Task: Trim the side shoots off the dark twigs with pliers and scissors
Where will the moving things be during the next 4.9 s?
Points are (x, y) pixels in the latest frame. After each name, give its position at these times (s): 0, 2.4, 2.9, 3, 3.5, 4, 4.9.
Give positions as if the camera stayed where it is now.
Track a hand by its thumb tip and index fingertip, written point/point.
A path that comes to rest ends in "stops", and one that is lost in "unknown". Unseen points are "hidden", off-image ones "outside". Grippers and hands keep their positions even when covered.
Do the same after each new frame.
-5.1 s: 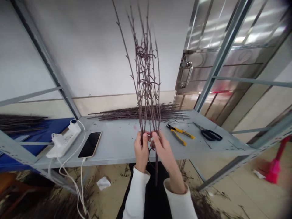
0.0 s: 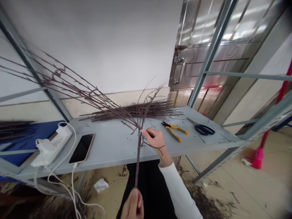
dark branched twig: hidden hidden (92, 133) (94, 131) (118, 99) (124, 83) (136, 96)
dark branched twig: (89, 94) (165, 109) (135, 101) (135, 105) hidden hidden hidden
small crooked twig scrap: hidden hidden hidden hidden (136, 150) (145, 142) (146, 150)
right hand: (141, 131)/(147, 140) (152, 129)/(149, 139) (116, 99)/(115, 100) (113, 100)/(113, 101) (142, 131)/(132, 136) (146, 144)/(141, 152) (144, 148)/(146, 159)

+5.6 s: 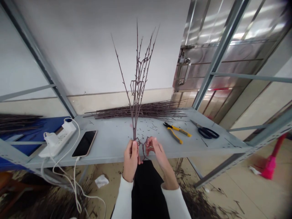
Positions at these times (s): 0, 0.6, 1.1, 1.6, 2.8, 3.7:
dark branched twig: (137, 100) (136, 105) (134, 104) (132, 104) (139, 114) (145, 118)
small crooked twig scrap: (144, 148) (142, 146) (151, 167) hidden hidden hidden
left hand: (136, 142)/(138, 151) (131, 143)/(132, 152) unknown
right hand: (151, 139)/(146, 147) (138, 142)/(136, 147) (143, 159)/(139, 164) unknown

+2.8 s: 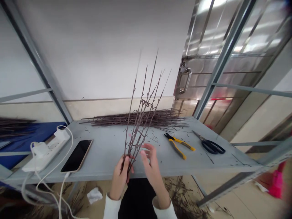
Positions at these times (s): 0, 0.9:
dark branched twig: (139, 125) (146, 130)
left hand: (129, 157)/(133, 160) (137, 158)/(140, 160)
right hand: (142, 152)/(143, 147) (164, 126)/(164, 132)

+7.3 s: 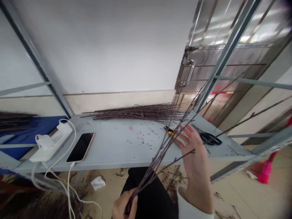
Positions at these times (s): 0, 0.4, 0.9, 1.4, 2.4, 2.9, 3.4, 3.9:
dark branched twig: (171, 141) (171, 145) (165, 142) (142, 141) (160, 142) (142, 144) (146, 145) (148, 142)
left hand: (136, 197)/(138, 192) (130, 189)/(132, 185) (129, 188)/(130, 188) (121, 172)/(122, 165) (82, 151)/(86, 149) (146, 128)/(145, 123) (146, 128)/(147, 127) (146, 129)/(148, 128)
right hand: (193, 132)/(188, 127) (173, 137)/(162, 137) (175, 137)/(156, 134) (136, 142)/(133, 148) (158, 135)/(155, 140) (141, 141)/(136, 147) (202, 135)/(202, 136) (205, 135)/(208, 133)

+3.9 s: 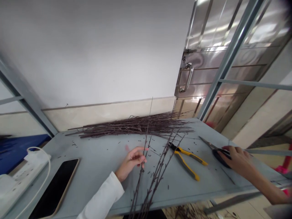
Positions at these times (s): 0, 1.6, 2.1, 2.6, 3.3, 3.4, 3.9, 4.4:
dark branched twig: (150, 176) (151, 170) (150, 169) (150, 170) (155, 180) (155, 182) (164, 186) (164, 190)
black-handled scissors: (218, 153) (202, 153) (183, 150) (185, 148) (188, 145) (189, 146) (196, 149) (188, 150)
left hand: (146, 156)/(147, 151) (145, 158)/(149, 154) (144, 159)/(148, 154) (145, 159)/(148, 155) (149, 164)/(155, 155) (148, 161)/(155, 155) (156, 161)/(159, 156) (151, 165)/(156, 153)
right hand: (218, 152)/(223, 150) (193, 158)/(192, 153) (174, 155)/(180, 153) unknown

